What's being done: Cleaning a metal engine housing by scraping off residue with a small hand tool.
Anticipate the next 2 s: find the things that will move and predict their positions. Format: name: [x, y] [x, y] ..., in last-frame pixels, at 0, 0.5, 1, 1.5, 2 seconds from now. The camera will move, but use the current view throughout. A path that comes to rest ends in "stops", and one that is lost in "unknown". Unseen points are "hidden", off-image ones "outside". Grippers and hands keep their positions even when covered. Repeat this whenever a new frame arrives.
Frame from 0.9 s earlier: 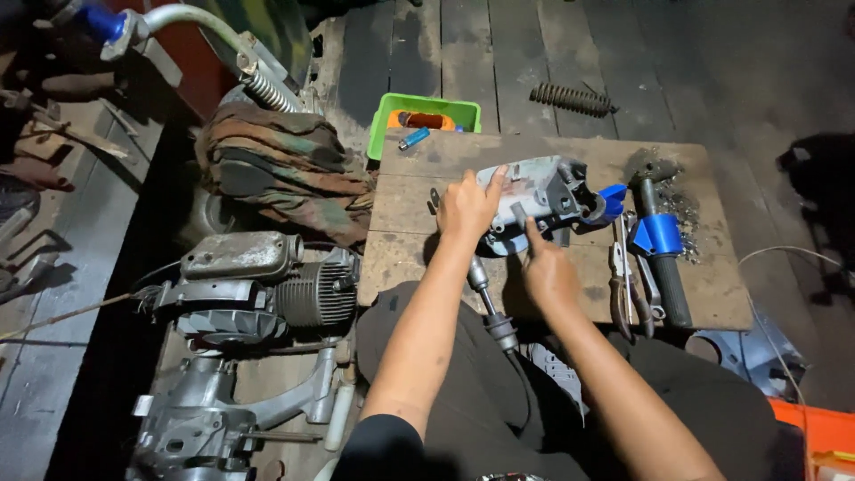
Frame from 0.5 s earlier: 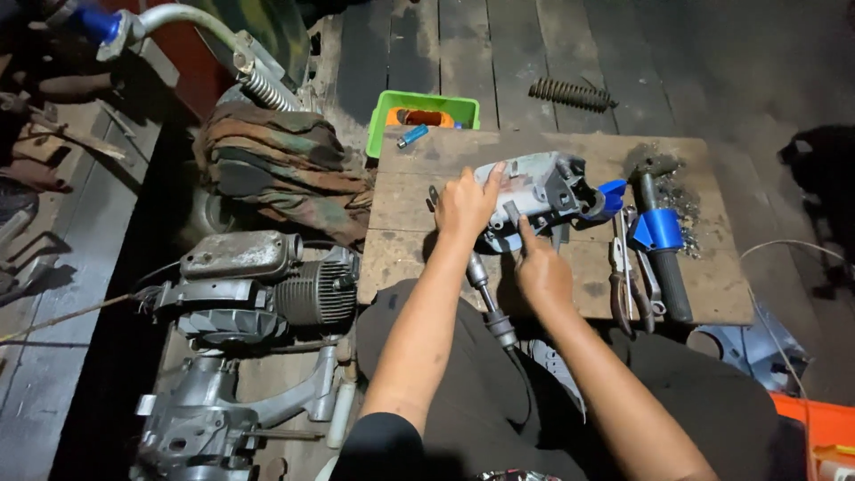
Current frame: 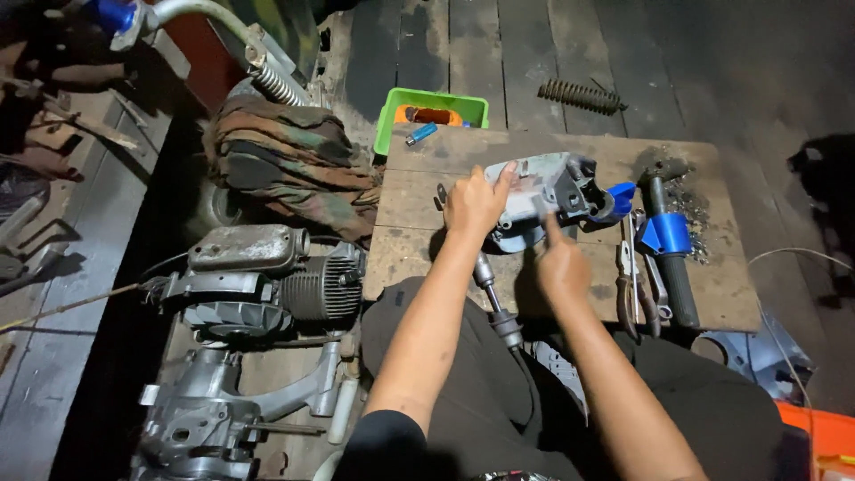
small flat metal scraper: [542, 212] [537, 216] [525, 221] [546, 216] [527, 218]

